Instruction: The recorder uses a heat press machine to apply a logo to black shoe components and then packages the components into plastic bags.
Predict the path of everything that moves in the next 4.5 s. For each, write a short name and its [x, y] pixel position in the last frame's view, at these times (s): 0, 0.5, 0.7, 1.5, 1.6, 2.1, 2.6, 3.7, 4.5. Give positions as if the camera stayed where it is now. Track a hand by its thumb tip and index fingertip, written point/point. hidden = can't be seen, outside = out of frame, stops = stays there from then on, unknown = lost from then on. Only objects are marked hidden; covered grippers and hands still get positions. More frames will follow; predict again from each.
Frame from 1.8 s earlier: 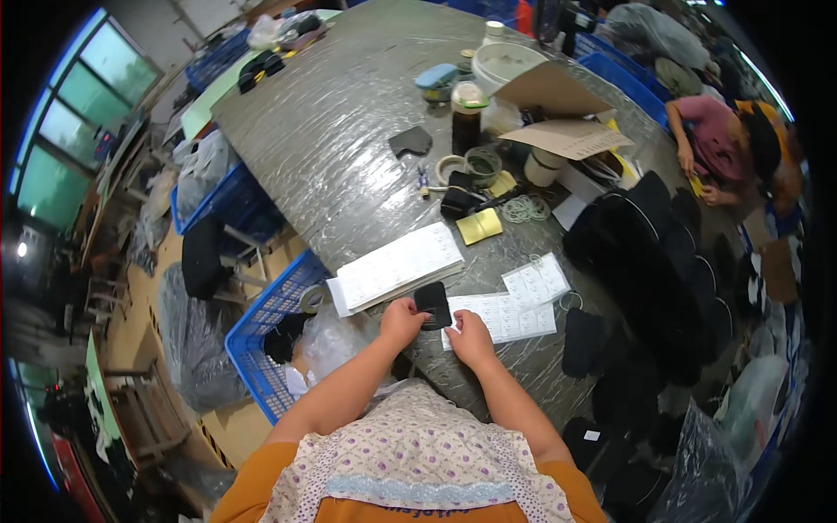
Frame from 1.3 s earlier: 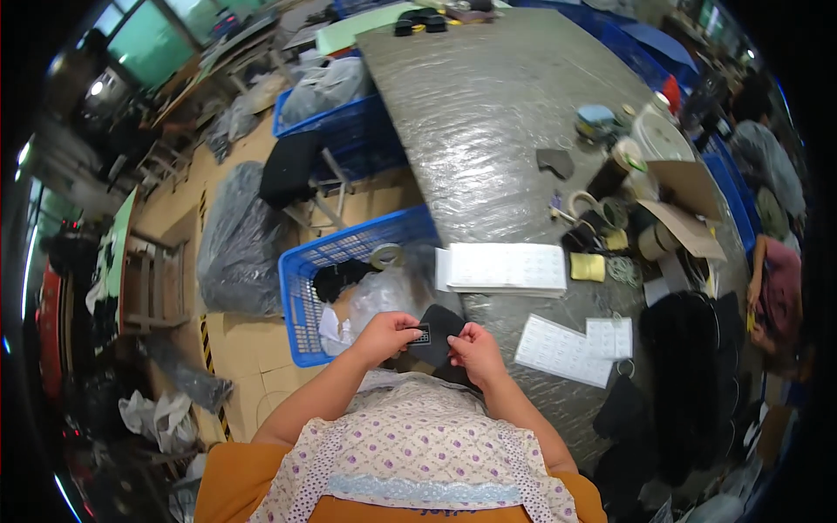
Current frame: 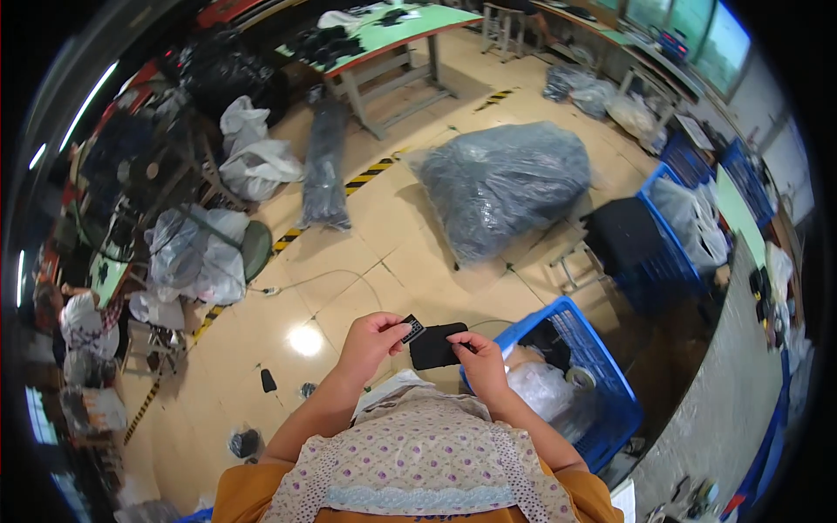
black fabric shoe piece: [438, 345] [343, 278] [347, 247] [368, 118] [372, 109] [389, 69] [416, 52] [503, 29] [572, 43]
small logo transfer label: [411, 328] [351, 266] [355, 239] [365, 118] [370, 109] [388, 68] [416, 52] [503, 29] [571, 44]
left hand: [405, 328]/[407, 328] [329, 259]/[328, 254] [331, 242]/[326, 238] [357, 115]/[358, 118] [361, 105]/[362, 108] [384, 66]/[382, 68] [413, 49]/[412, 51] [504, 25]/[505, 28] [568, 41]/[570, 42]
right hand: [450, 348]/[446, 338] [360, 270]/[357, 272] [364, 239]/[360, 244] [377, 118]/[380, 112] [380, 109]/[383, 105] [402, 69]/[399, 68] [426, 51]/[425, 52] [506, 29]/[510, 31] [578, 46]/[577, 46]

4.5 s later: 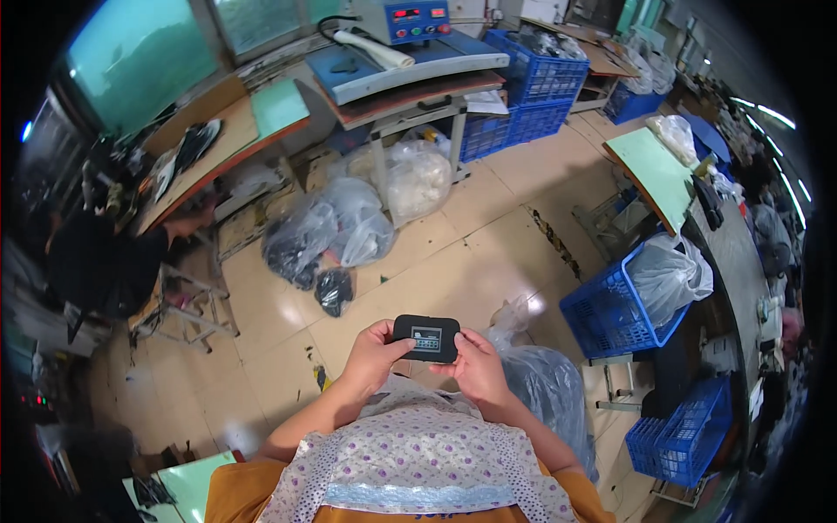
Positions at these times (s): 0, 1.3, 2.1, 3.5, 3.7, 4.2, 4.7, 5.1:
black fabric shoe piece: [426, 339] [438, 146] [416, 126] [466, 132] stops
small logo transfer label: [426, 340] [433, 161] [413, 143] [462, 147] [464, 147] [466, 140] [466, 148] [466, 149]
red sliding heat press tray with black handle: [418, 95] [418, 95] [436, 115] [449, 141] stops
left hand: [412, 343]/[409, 332] [426, 162]/[425, 163] [407, 143]/[407, 145] [453, 149]/[448, 140] [465, 162]/[462, 149] [457, 146]/[454, 141] [455, 148]/[452, 148] [455, 149]/[453, 149]
right hand: [458, 336]/[445, 331] [462, 147]/[454, 156] [469, 158]/[464, 161] [471, 146]/[472, 145] [473, 145]/[475, 140] [485, 160]/[480, 151] [484, 161]/[478, 151] unknown

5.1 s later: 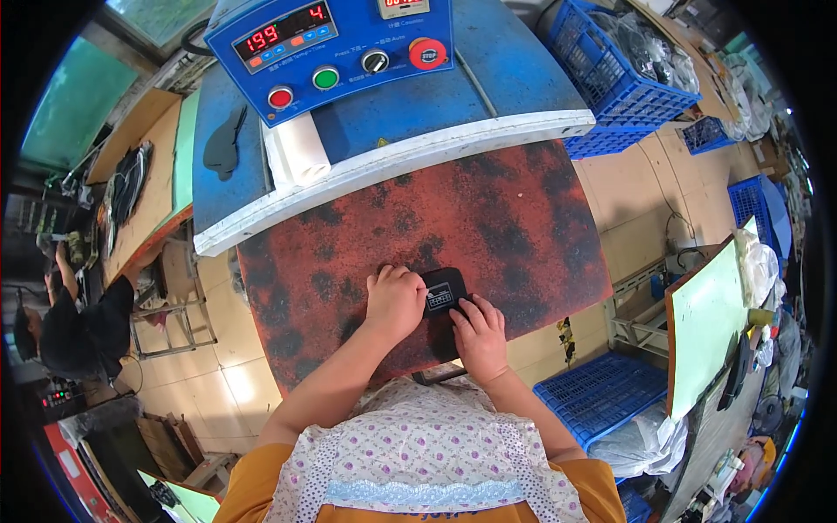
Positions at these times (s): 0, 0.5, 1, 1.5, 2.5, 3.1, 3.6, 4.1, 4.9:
left hand: [421, 293]/[417, 292] [419, 288]/[415, 287] [418, 287]/[415, 288] [414, 279]/[412, 279] [430, 343]/[431, 309] [429, 342]/[431, 308] [430, 342]/[431, 307] [429, 342]/[431, 307] [407, 328]/[413, 316]

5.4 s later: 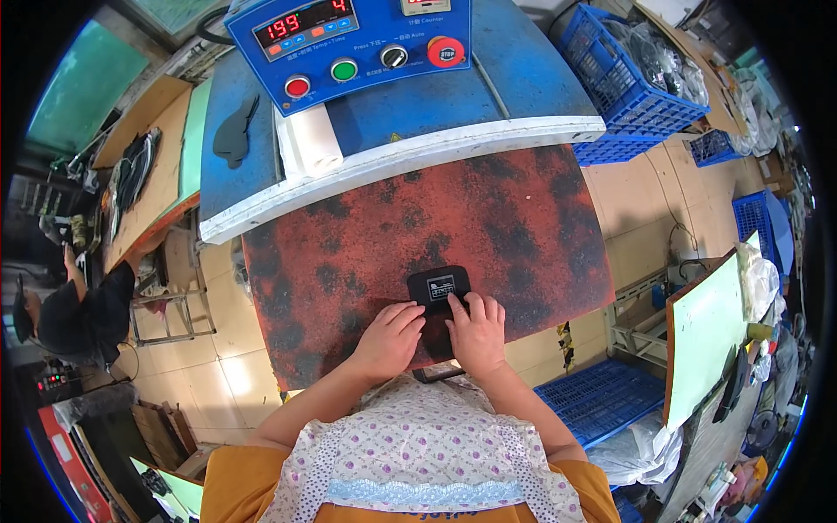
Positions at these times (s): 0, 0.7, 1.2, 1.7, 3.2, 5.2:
red sliding heat press tray with black handle: [429, 252] [429, 252] [429, 252] [429, 252] [417, 218] [406, 183]
left hand: [415, 339]/[421, 322] [410, 330]/[413, 314] [416, 335]/[419, 316] [415, 335]/[420, 317] [389, 356]/[390, 346] [404, 242]/[402, 207]
right hand: [451, 325]/[453, 298] [467, 330]/[468, 312] [461, 324]/[464, 308] [459, 325]/[462, 309] [456, 299]/[448, 300] [496, 349]/[492, 351]

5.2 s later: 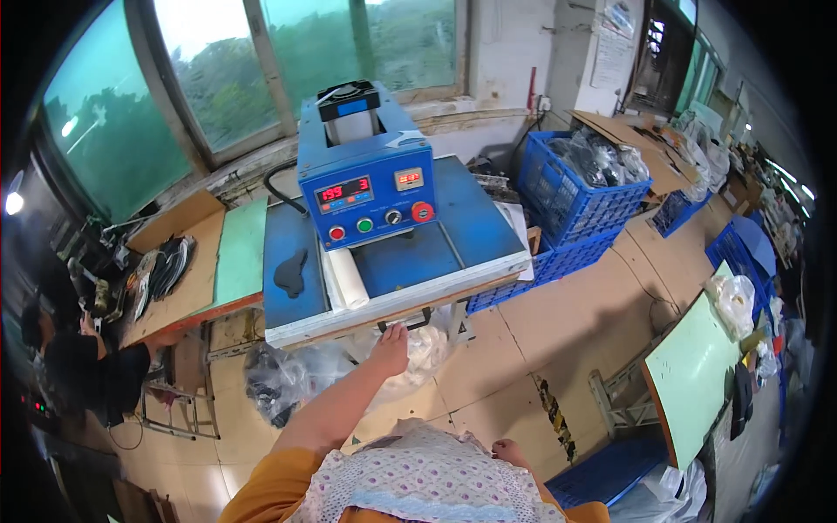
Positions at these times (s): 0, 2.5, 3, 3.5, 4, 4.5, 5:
red sliding heat press tray with black handle: [403, 311] [402, 310] [402, 310] [407, 307] [410, 300] [413, 297] [418, 330]
left hand: [404, 359]/[401, 330] [406, 364]/[397, 324] [405, 360]/[398, 324] [406, 367]/[403, 332] [389, 379]/[384, 343] [388, 390]/[384, 363] [389, 354]/[380, 335]
right hand: [492, 444]/[489, 448] [511, 479]/[513, 481] [512, 476]/[513, 479] [511, 468]/[511, 469] [446, 452]/[445, 451] [424, 465]/[423, 466] [446, 412]/[441, 410]

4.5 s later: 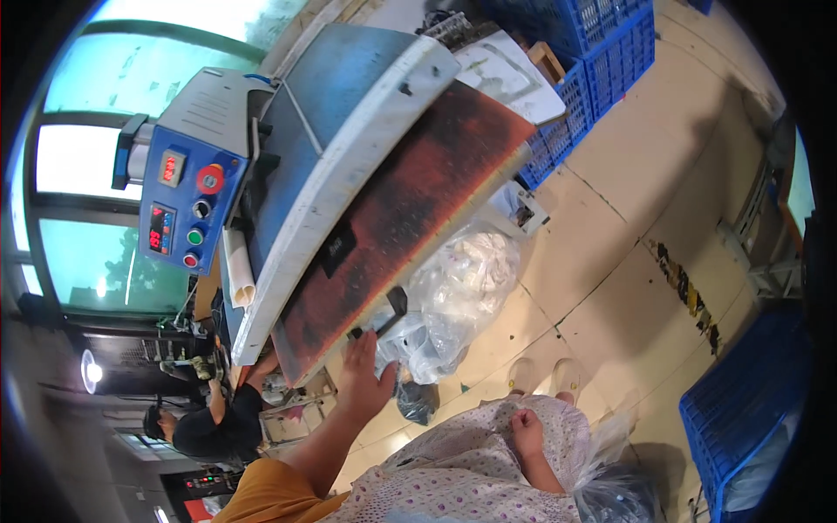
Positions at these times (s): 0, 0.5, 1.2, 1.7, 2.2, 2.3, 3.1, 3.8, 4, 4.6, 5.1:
black fabric shoe piece: [336, 248] [336, 248] [426, 313] [418, 395] [392, 426] [401, 439] outside outside outside outside outside
small logo transfer label: [336, 246] [336, 246] [425, 311] [419, 388] [394, 425] [404, 439] outside outside outside outside outside
red sliding heat press tray with black handle: [379, 229] [404, 269] [398, 299] [383, 317] [383, 317] [383, 317] [383, 317] [383, 317] [383, 317] hidden hidden
left hand: [390, 367]/[369, 336] [366, 324]/[346, 305] [415, 330]/[402, 317] [388, 379]/[380, 370] [399, 458]/[390, 454] [406, 467]/[398, 464] outside outside outside outside outside
right hand: [513, 417]/[513, 419] [479, 374]/[480, 368] [492, 400]/[505, 384] [445, 368]/[443, 364] [452, 438]/[445, 428] [455, 451]/[450, 442] outside outside outside outside outside

